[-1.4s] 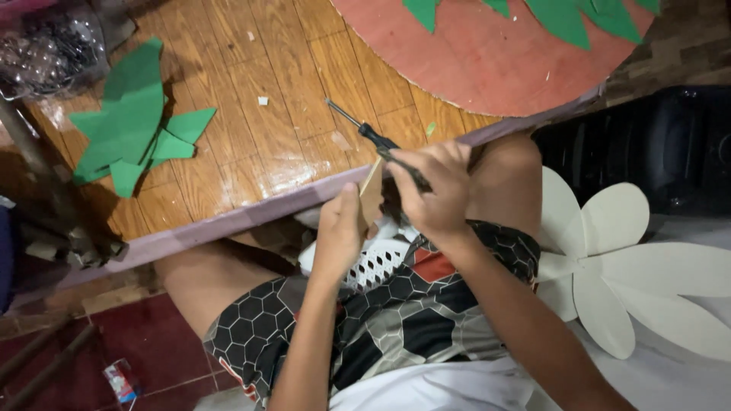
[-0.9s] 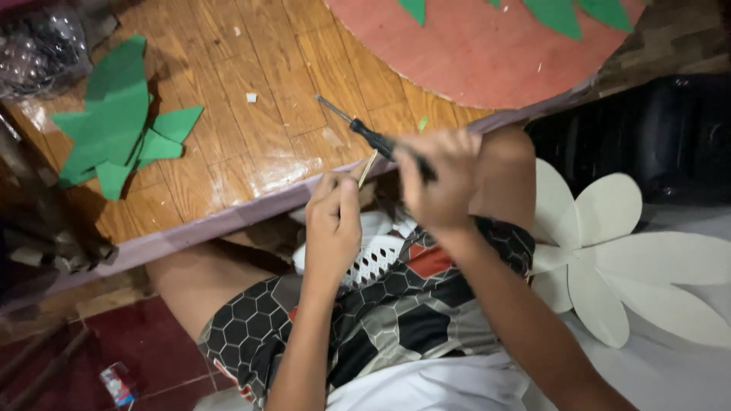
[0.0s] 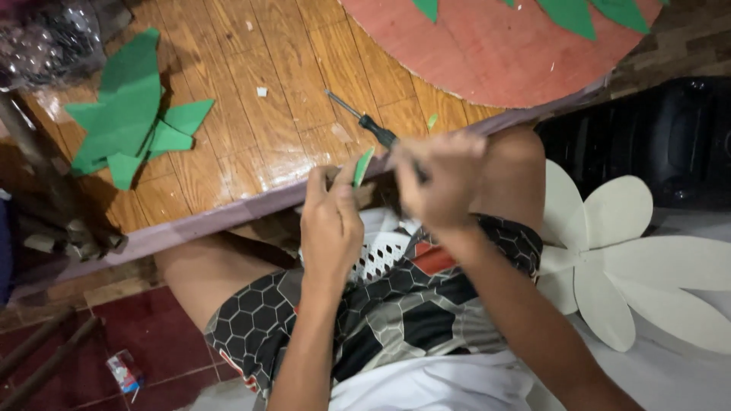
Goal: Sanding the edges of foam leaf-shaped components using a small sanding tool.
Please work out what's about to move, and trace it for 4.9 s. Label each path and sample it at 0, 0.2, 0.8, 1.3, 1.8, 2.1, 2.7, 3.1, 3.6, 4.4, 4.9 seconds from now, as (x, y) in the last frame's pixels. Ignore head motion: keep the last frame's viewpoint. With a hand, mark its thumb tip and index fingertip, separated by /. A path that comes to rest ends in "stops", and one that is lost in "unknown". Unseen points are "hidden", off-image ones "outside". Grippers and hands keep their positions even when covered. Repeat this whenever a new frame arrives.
thin foam leaf-shaped piece: (361, 174) (366, 172) (362, 210) (365, 214) (367, 212) (367, 213) (360, 214) (365, 212) (355, 211) (348, 202) (343, 194)
small dark sanding tool: (413, 163) (383, 193) (411, 153) (400, 157) (403, 170) (403, 156) (394, 177) (399, 153) (381, 201) (376, 187) (368, 218)
left hand: (341, 183)/(360, 155) (344, 182)/(360, 154) (350, 174)/(361, 207) (360, 172)/(369, 207) (359, 171)/(369, 206) (358, 173)/(366, 207) (352, 172)/(362, 202) (353, 169)/(366, 201) (341, 170)/(356, 204) (333, 166)/(351, 195) (328, 161)/(347, 187)
right hand: (389, 155)/(394, 160) (384, 177)/(380, 181) (394, 146)/(390, 141) (384, 151)/(382, 149) (384, 162)/(385, 157) (383, 149)/(382, 144) (378, 173)/(376, 166) (379, 154)/(377, 150) (367, 191)/(367, 186) (356, 189)/(354, 185) (351, 206)/(350, 206)

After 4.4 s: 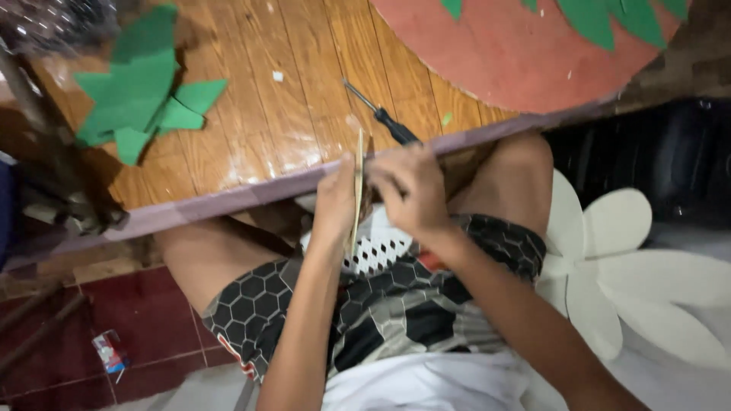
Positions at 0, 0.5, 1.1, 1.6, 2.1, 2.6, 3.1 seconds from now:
thin foam leaf-shaped piece: (358, 192) (353, 184) (358, 185) (359, 183) (360, 177) (341, 171) (330, 162)
small dark sanding tool: (388, 178) (379, 209) (382, 182) (381, 212) (378, 193) (365, 239) (351, 234)
left hand: (345, 154)/(361, 185) (341, 149)/(358, 177) (343, 147)/(360, 175) (343, 149)/(365, 175) (340, 142)/(360, 166) (319, 140)/(340, 171) (304, 125)/(329, 166)
right hand: (369, 179)/(367, 175) (363, 195)/(361, 196) (367, 179)/(363, 176) (370, 194)/(364, 199) (364, 190)/(361, 191) (356, 221)/(350, 227) (354, 224)/(349, 225)

